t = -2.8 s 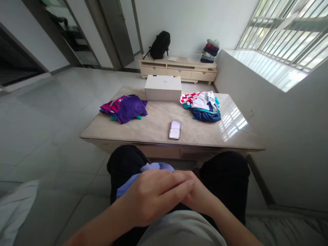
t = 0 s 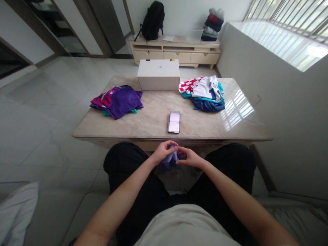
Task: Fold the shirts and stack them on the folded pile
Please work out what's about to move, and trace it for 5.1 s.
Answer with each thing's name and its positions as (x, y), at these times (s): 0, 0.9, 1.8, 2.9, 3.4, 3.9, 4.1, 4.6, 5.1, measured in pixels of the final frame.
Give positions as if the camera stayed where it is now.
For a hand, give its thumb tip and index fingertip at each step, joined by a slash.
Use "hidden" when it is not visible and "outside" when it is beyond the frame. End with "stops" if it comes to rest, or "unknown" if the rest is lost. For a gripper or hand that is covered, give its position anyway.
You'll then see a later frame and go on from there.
lavender T-shirt: (171, 159) (182, 158) (189, 154) (199, 136) (207, 124) (244, 45) outside (241, 102) (224, 130)
left hand: (179, 149)/(178, 146) (181, 158)/(174, 155) (175, 155)/(177, 154) (117, 121)/(125, 121) (141, 94)/(140, 93) unknown
right hand: (177, 164)/(173, 150) (182, 147)/(180, 148) (199, 148)/(192, 145) (302, 104)/(293, 95) (319, 69)/(309, 62) unknown

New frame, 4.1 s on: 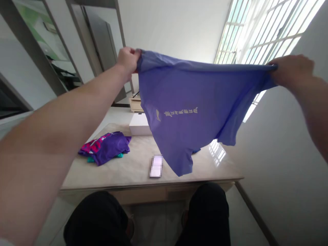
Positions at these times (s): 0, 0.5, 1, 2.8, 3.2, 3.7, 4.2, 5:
lavender T-shirt: (195, 103) (205, 148) (202, 172) (200, 159) (199, 147) (200, 147) (200, 148) (199, 157)
left hand: (139, 51)/(139, 59) (172, 156)/(169, 156) (168, 178)/(166, 179) (176, 163)/(174, 165) (178, 127)/(178, 125) (180, 146)/(180, 144) (180, 145)/(181, 142) (179, 184)/(184, 173)
right hand: (269, 70)/(276, 82) (260, 164)/(255, 157) (253, 193)/(245, 183) (248, 171)/(243, 169) (229, 141)/(230, 140) (189, 148)/(188, 148) (188, 152)/(186, 152) (198, 180)/(195, 170)

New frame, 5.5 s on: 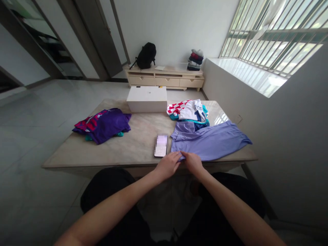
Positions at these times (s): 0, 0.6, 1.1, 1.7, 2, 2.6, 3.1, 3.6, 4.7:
lavender T-shirt: (208, 142) (212, 139) (201, 140) (219, 140) (212, 145) (209, 148) (216, 147) (216, 146) (200, 63)
left hand: (179, 164)/(183, 157) (180, 183)/(179, 175) (181, 145)/(173, 139) (191, 147)/(193, 144) (192, 155)/(199, 152) (191, 157)/(196, 153) (198, 157)/(195, 150) (193, 159)/(194, 157) (190, 51)/(194, 38)
right hand: (186, 160)/(180, 152) (196, 134)/(194, 136) (187, 119)/(181, 118) (240, 136)/(233, 129) unknown

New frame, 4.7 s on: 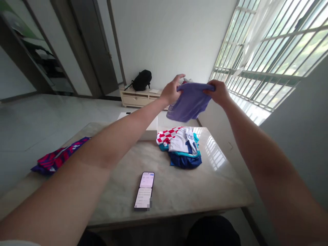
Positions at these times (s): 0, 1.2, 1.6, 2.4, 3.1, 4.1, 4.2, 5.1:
lavender T-shirt: (191, 100) (182, 142) stops
purple jersey with pink patterned sleeves: (64, 154) (76, 163) (72, 177) (93, 212) outside outside outside outside
left hand: (180, 93)/(184, 83) (79, 182)/(77, 176) (91, 193)/(89, 194) (77, 195)/(81, 194) outside outside outside unknown
right hand: (202, 91)/(206, 90) (212, 199)/(212, 197) (210, 201)/(209, 198) (204, 205)/(203, 200) outside outside outside outside/(230, 232)

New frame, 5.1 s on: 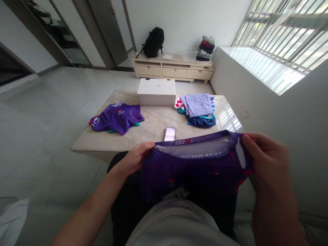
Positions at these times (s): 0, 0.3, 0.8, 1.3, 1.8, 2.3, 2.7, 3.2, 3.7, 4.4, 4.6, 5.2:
purple jersey with pink patterned sleeves: (195, 172) (186, 167) (185, 160) (177, 166) (173, 168) (175, 174) (177, 166) (176, 157) (183, 160) (236, 33) (228, 60) (195, 136)
right hand: (239, 138)/(238, 137) (210, 139)/(208, 140) (213, 143)/(213, 143) (179, 164)/(176, 159) (181, 165)/(177, 158) (185, 178)/(179, 170) (182, 160)/(181, 156) (188, 155)/(184, 151) (188, 157)/(187, 159) outside (243, 43)/(251, 46) (204, 125)/(205, 128)

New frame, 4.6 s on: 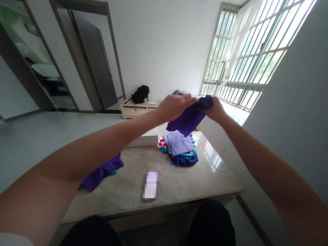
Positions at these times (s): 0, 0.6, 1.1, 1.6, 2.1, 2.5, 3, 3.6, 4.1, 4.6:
purple jersey with pink patterned sleeves: (189, 116) (180, 179) (174, 173) (175, 177) (172, 191) (180, 136) (179, 131) (180, 142) stops
purple jersey with chest logo: (102, 172) (102, 172) (102, 172) (102, 172) (102, 172) (102, 172) (102, 172) (89, 165) (87, 171) (90, 175)
left hand: (190, 104)/(195, 101) (179, 154)/(183, 152) (179, 202)/(179, 188) (164, 204)/(172, 196) (166, 191)/(169, 193) (173, 119)/(173, 119) (176, 138)/(176, 137) (103, 176)/(101, 168) (103, 183)/(100, 176) (98, 194)/(97, 189)
right hand: (195, 107)/(201, 108) (186, 166)/(189, 168) (184, 171)/(186, 172) (186, 212)/(182, 191) (186, 194)/(185, 194) (186, 120)/(186, 118) (188, 138)/(186, 139) (191, 185)/(190, 187) (191, 184)/(191, 186) (189, 189)/(188, 189)

